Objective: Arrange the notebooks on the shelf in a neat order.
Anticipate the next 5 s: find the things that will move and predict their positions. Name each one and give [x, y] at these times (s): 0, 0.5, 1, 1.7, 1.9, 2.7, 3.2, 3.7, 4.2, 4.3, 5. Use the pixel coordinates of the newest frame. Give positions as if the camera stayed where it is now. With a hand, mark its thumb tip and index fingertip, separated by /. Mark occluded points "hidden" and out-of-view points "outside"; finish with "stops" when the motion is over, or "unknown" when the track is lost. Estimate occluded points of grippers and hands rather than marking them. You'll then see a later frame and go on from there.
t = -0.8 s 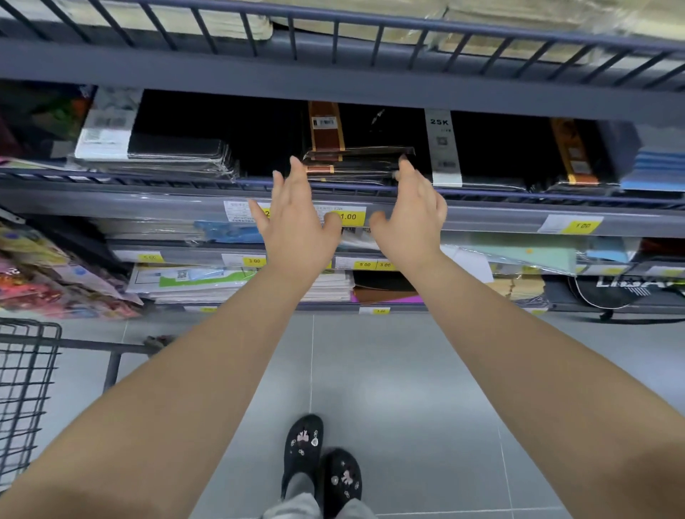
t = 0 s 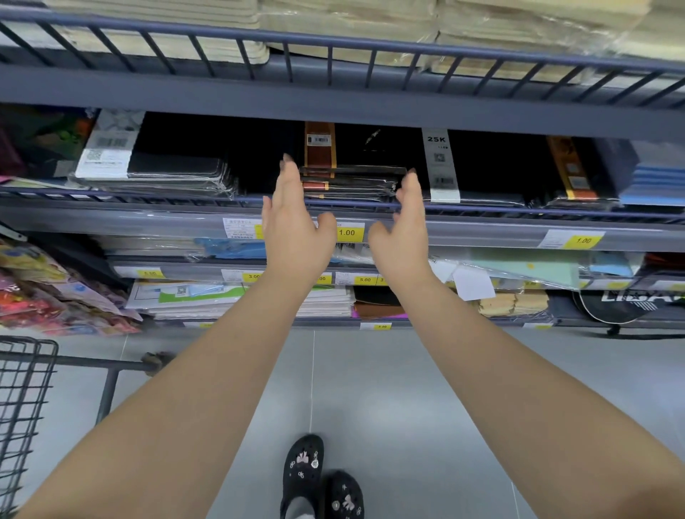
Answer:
left hand: [321, 211]/[283, 158] [323, 208]/[291, 167] [312, 197]/[290, 169] [308, 190]/[294, 171] [310, 186]/[297, 175] [148, 251]/[123, 197] [139, 235]/[107, 158] [151, 245]/[118, 181] [102, 192]/[73, 160] [101, 163]/[100, 155] [121, 171]/[106, 163]
right hand: [378, 225]/[408, 174] [380, 220]/[408, 173] [384, 202]/[402, 175] [392, 198]/[404, 180] [392, 191]/[404, 177] [210, 261]/[223, 202] [208, 234]/[220, 175] [202, 240]/[224, 184] [202, 202]/[247, 171] [203, 182]/[250, 167] [224, 189]/[254, 170]

